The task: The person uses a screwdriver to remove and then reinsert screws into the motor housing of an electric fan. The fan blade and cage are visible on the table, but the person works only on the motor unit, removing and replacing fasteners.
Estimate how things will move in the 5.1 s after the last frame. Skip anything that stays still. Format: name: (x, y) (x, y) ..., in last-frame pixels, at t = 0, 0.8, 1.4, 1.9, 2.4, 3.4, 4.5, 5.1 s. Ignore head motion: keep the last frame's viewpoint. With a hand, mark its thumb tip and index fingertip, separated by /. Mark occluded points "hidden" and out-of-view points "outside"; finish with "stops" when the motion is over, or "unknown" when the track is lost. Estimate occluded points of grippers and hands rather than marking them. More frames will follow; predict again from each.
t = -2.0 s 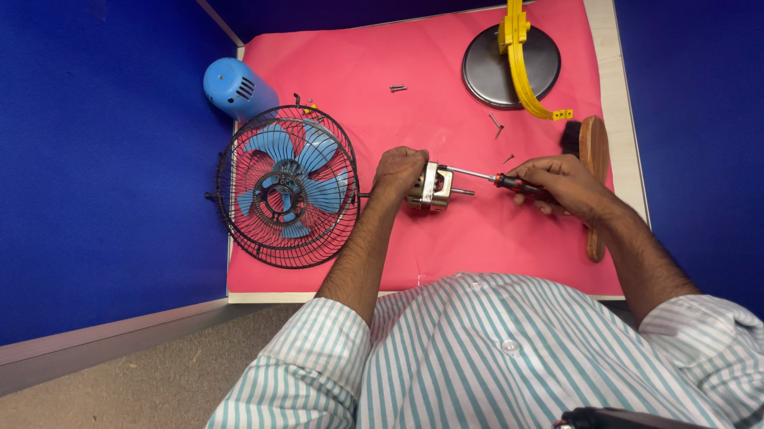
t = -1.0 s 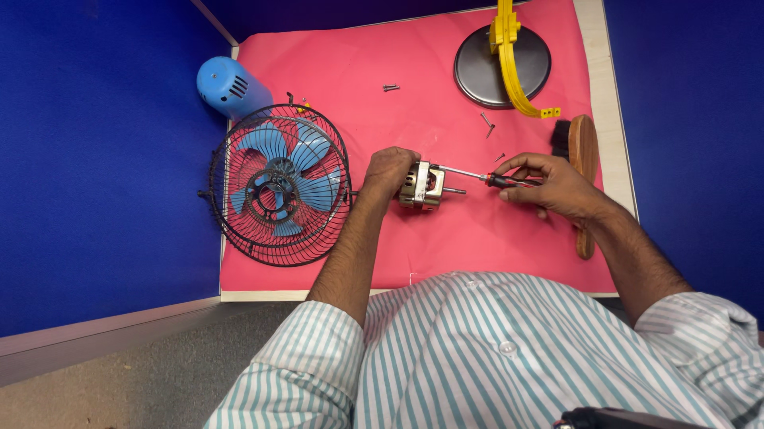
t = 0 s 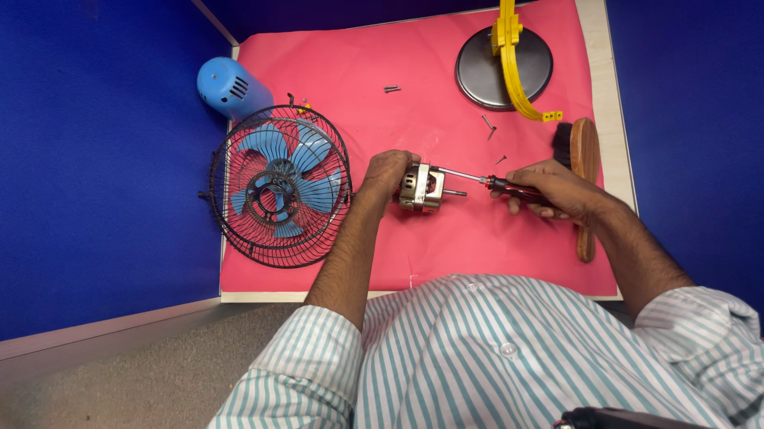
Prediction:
left hand: (412, 158)/(417, 166) (414, 160)/(416, 162) (408, 158)/(417, 159) (413, 160)/(414, 160) (412, 160)/(414, 161) (410, 160)/(416, 162) (407, 164)/(404, 165) (404, 151)/(398, 152)
right hand: (514, 177)/(500, 197) (520, 178)/(503, 194) (519, 174)/(510, 195) (509, 190)/(498, 172) (513, 180)/(501, 175) (513, 185)/(504, 172) (515, 185)/(505, 174) (520, 201)/(506, 179)

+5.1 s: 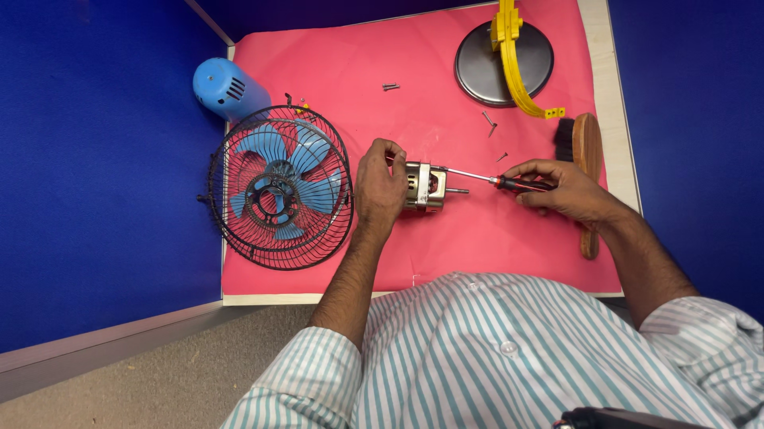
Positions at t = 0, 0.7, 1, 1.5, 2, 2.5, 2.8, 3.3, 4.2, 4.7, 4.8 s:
red and black screwdriver: (497, 181) (501, 187) (507, 175) (482, 183) (446, 161) stops
long thin motor screw: hidden hidden hidden hidden (435, 173) (437, 175) (438, 154) (425, 157) (428, 157) (448, 166) (445, 166)
left hand: (402, 152)/(396, 153) (434, 158)/(429, 156) (435, 158)/(431, 155) (424, 159)/(420, 157) (429, 163)/(426, 163) (423, 163)/(419, 162) (420, 158)/(422, 155) (417, 155)/(418, 152) (423, 159)/(421, 144) (440, 169)/(443, 160) (438, 166)/(439, 159)
right hand: (521, 203)/(506, 179) (528, 209)/(515, 186) (521, 192)/(518, 177) (494, 205)/(504, 184) (444, 177)/(439, 174) (448, 172)/(445, 175) (449, 156)/(445, 146) (437, 163)/(431, 157) (439, 153)/(435, 155) (453, 149)/(442, 157) (451, 152)/(440, 158)

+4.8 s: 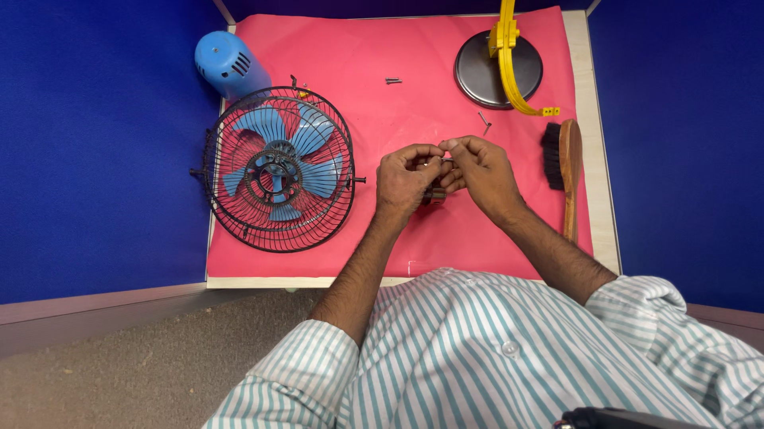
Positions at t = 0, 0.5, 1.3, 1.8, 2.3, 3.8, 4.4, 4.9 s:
long thin motor screw: (444, 160) (443, 155) (454, 168) (463, 165) (454, 159) (436, 120) (419, 109) (410, 90)
left hand: (437, 159)/(438, 153) (433, 159)/(436, 152) (444, 164)/(449, 160) (454, 161)/(458, 158) (449, 153)/(453, 152) (428, 109)/(428, 111) (412, 96)/(410, 99) (399, 77)/(397, 80)
right hand: (452, 145)/(440, 151) (453, 150)/(450, 162) (468, 153)/(453, 177) (475, 149)/(464, 175) (468, 154)/(462, 162) (447, 114)/(441, 114) (430, 97)/(426, 96) (422, 79)/(419, 80)

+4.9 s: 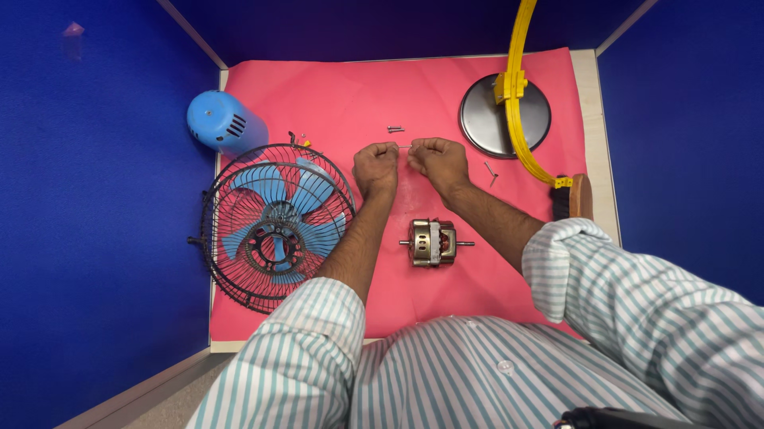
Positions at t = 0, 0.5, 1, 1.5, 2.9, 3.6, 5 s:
metal fan motor: (432, 243) (432, 243) (432, 243) (432, 243) (423, 229) (415, 235) (421, 235)
long thin motor screw: (405, 147) (393, 131) (394, 126) (384, 127) stops
left hand: (393, 147)/(392, 148) (384, 126)/(382, 130) (382, 125)/(377, 122) (381, 122)/(375, 118) (455, 257)/(395, 221) (407, 243)/(417, 241) (417, 226)/(416, 238)
right hand: (417, 148)/(414, 147) (403, 135)/(401, 126) (402, 126)/(401, 118) (403, 120)/(403, 111) (452, 244)/(441, 235) (456, 232)/(450, 218) (447, 227)/(433, 223)

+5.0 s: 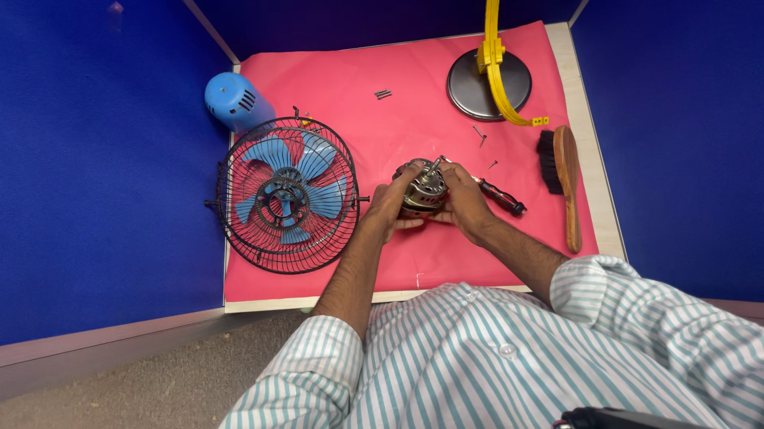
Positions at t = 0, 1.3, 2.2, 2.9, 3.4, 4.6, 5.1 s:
metal fan motor: (423, 189) (423, 188) (415, 155) (412, 158) stops
red and black screwdriver: (483, 186) (483, 186) (477, 178) (463, 177) (451, 180) stops
left hand: (416, 166)/(417, 187) (431, 161)/(407, 181) (435, 159)/(391, 144) (425, 163)/(403, 135) (424, 164)/(403, 138) (424, 168)/(399, 142) (426, 168)/(402, 145)
right hand: (446, 168)/(433, 169) (423, 190)/(434, 187) (476, 180)/(486, 161) (469, 188)/(467, 177) (454, 197)/(455, 171) (471, 175)/(465, 186) (471, 174)/(460, 192)

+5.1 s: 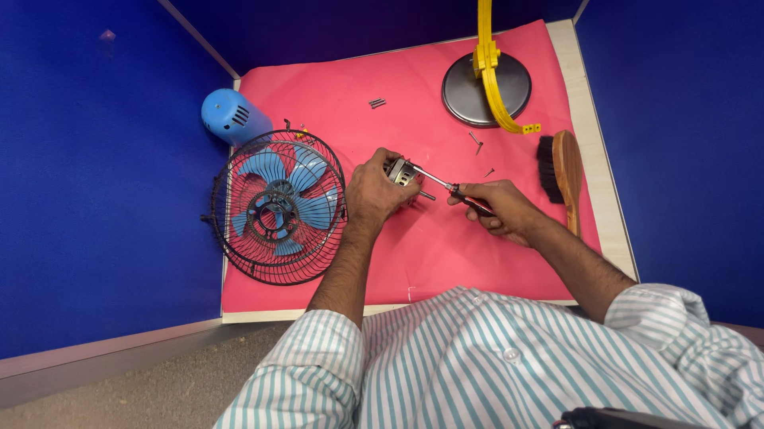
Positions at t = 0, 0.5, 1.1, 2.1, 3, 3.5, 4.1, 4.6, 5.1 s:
right hand: (466, 188)/(456, 205) (457, 210)/(455, 186) (466, 200)/(459, 195) (459, 212)/(459, 191) (470, 197)/(464, 212) (463, 208)/(466, 190) (464, 211)/(467, 190) (462, 200)/(471, 193) (465, 199)/(468, 203)

